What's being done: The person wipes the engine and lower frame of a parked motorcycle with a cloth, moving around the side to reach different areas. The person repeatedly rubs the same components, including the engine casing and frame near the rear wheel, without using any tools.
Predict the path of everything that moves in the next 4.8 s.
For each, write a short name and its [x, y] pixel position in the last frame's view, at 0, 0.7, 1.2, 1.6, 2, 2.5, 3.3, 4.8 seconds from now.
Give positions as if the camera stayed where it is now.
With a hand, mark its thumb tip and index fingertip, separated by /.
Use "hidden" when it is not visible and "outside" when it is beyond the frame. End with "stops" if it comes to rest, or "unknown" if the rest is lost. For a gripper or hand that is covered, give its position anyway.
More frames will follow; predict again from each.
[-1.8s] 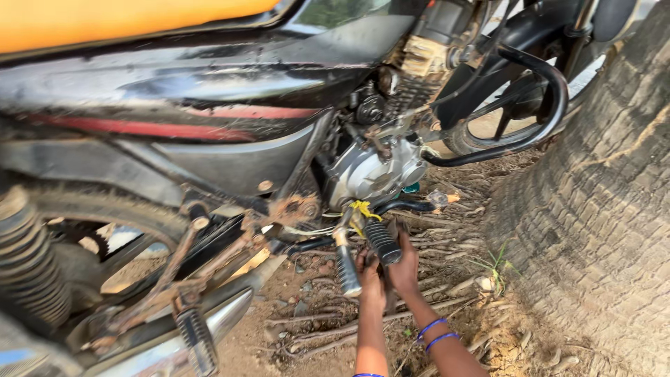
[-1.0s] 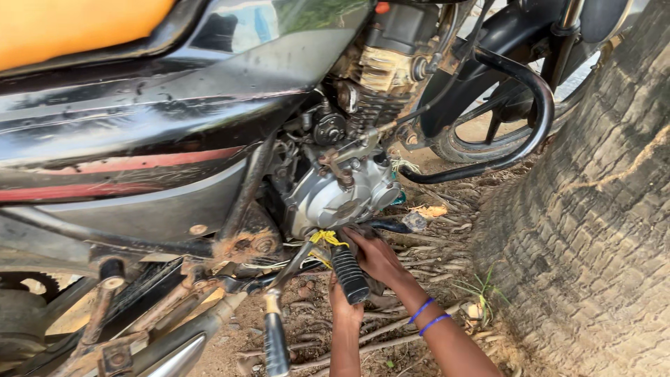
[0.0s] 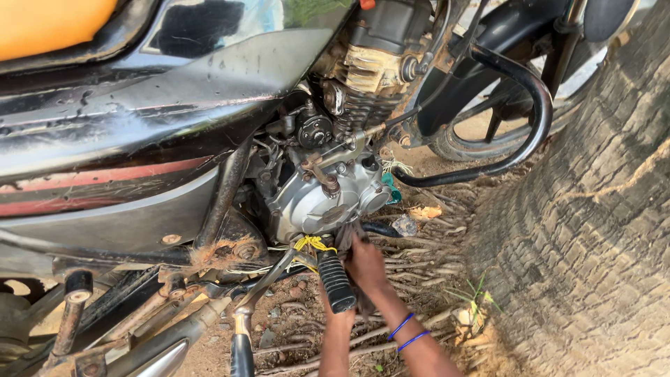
grey-brown cloth: [353, 239] [376, 256] [385, 226] [382, 228] [388, 240] [313, 280] [254, 298] [250, 293]
left hand: [347, 269]/[337, 257] [369, 265]/[362, 251] [383, 249]/[387, 226] [382, 249]/[386, 224] [381, 256]/[387, 234] [347, 278]/[341, 262] [266, 303]/[263, 289] [253, 305]/[249, 289]
right hand: [352, 258]/[352, 231] [382, 263]/[381, 250] [390, 238]/[389, 225] [390, 239]/[388, 232] [398, 238]/[398, 230] [338, 257]/[331, 262] [283, 285]/[275, 287] [258, 271]/[253, 276]

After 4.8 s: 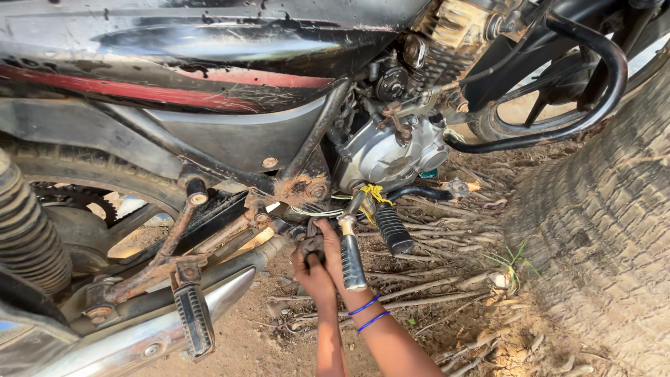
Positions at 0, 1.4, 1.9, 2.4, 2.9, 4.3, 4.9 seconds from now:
grey-brown cloth: [311, 244] [300, 255] [300, 252] [302, 255] [298, 250] [286, 262] hidden
left hand: [312, 256]/[309, 242] [279, 247]/[261, 235] [279, 245]/[270, 233] [280, 252]/[269, 239] [286, 273]/[291, 259] [286, 266]/[282, 260] [231, 279]/[229, 271]
right hand: [321, 224]/[316, 229] [313, 243]/[306, 239] [312, 248]/[302, 238] [314, 259]/[307, 241] [297, 273]/[289, 259] [294, 260]/[296, 238] [248, 298]/[246, 281]

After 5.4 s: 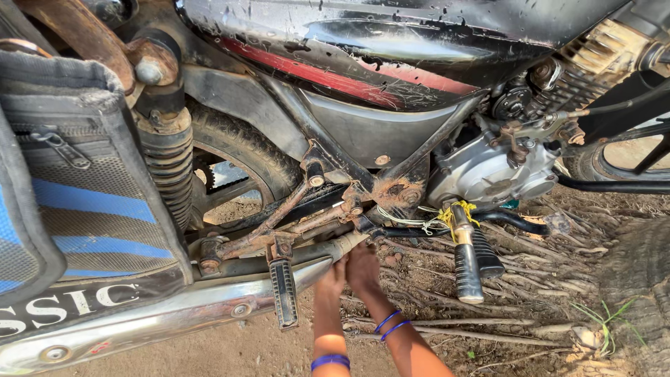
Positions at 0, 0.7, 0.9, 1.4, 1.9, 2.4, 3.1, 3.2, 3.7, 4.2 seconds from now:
grey-brown cloth: hidden [376, 250] [368, 252] [374, 253] [375, 258] [379, 256] [383, 250] [391, 247] [370, 251] [380, 245]
left hand: [330, 250]/[331, 242] [350, 255]/[347, 249] [366, 246]/[366, 243] [367, 251]/[367, 250] [368, 250]/[368, 249] [369, 263]/[365, 252] [389, 249]/[391, 246] [399, 245]/[400, 241] [367, 255]/[367, 246] [369, 243]/[371, 237]
right hand: [354, 258]/[355, 259] [370, 264]/[370, 234] [379, 253]/[382, 257] [391, 252]/[395, 243] [388, 263]/[384, 244] [400, 256]/[394, 254] [399, 253]/[400, 255] [413, 237]/[414, 232] [382, 251]/[380, 249] [387, 254]/[395, 243]

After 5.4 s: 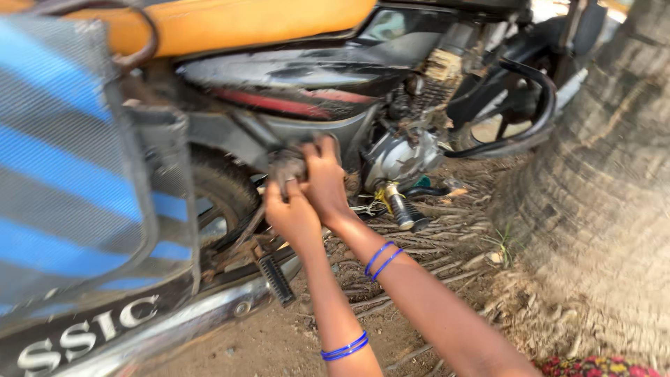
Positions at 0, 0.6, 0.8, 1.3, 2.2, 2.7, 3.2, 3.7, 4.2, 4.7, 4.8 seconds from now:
grey-brown cloth: [289, 170] [385, 130] [439, 102] [456, 72] [469, 94] [445, 122] [452, 122] [446, 121] [471, 101] [479, 86] [481, 85]
left hand: [289, 176]/[285, 173] [381, 160]/[374, 160] [438, 126]/[430, 126] [447, 107]/[424, 82] [434, 153]/[430, 134] [436, 166]/[437, 162] [432, 172]/[439, 156] [437, 171]/[440, 160] [476, 122]/[479, 117] [458, 122]/[465, 114] [459, 120]/[465, 113]
right hand: [297, 169]/[297, 146] [387, 144]/[373, 128] [446, 108]/[440, 87] [451, 88]/[470, 55] [466, 101]/[468, 84] [450, 124]/[441, 111] [450, 127]/[445, 117] [440, 134]/[436, 124] [477, 101]/[476, 93] [487, 87]/[499, 69] [485, 89]/[496, 74]

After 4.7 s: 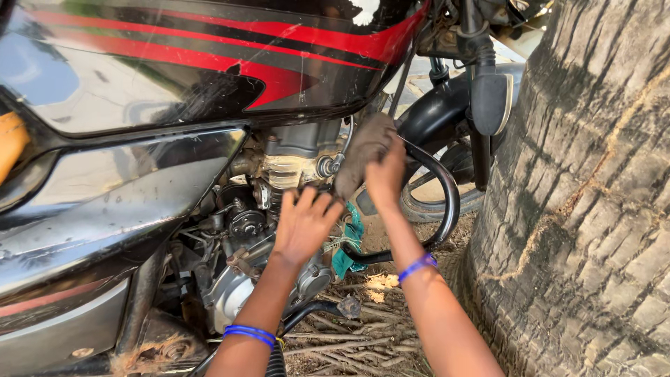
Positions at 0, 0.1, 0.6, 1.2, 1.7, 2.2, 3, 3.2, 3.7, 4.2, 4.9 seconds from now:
grey-brown cloth: [364, 150] [367, 149] [398, 102] [395, 136] [401, 182] [428, 203] [343, 257] [344, 254] [333, 249] [358, 291] [340, 281]
left hand: [326, 216]/[335, 204] [327, 212]/[335, 201] [327, 215]/[333, 200] [330, 220]/[335, 206] [411, 235]/[411, 224] [382, 280]/[382, 277] [333, 300]/[333, 282] [331, 301]/[325, 293] [319, 313]/[322, 294] [326, 320]/[332, 310] [304, 320]/[303, 312]
right hand: [376, 151]/[390, 125] [373, 154]/[386, 133] [359, 134]/[365, 103] [411, 144]/[416, 118] [408, 144]/[410, 132] [443, 192]/[456, 186] [342, 258]/[341, 249] [345, 252]/[339, 255] [343, 258]/[335, 245] [366, 271]/[364, 265] [356, 261]/[351, 266]

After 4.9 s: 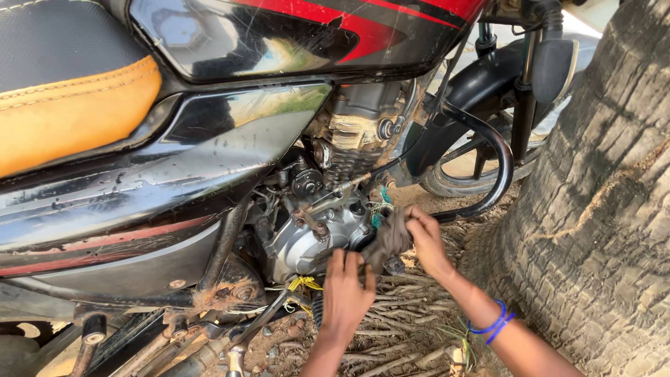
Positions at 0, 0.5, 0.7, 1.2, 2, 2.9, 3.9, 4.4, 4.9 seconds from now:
grey-brown cloth: [388, 239] [340, 222] [321, 231] [299, 192] [292, 176] [301, 171] [274, 200] [260, 219] [279, 207]
left hand: [359, 270]/[358, 263] [310, 271]/[301, 231] [311, 274]/[284, 235] [288, 227]/[250, 213] [287, 222]/[264, 211] [293, 228]/[248, 221] [293, 229]/[263, 222] [298, 230]/[257, 219] [274, 237]/[259, 216]
right hand: [405, 222]/[399, 226] [346, 217]/[349, 205] [333, 233]/[328, 222] [261, 206]/[266, 192] [262, 210]/[258, 194] [292, 208]/[287, 198] [256, 231]/[264, 204] [261, 220]/[269, 195] [291, 191]/[299, 191]

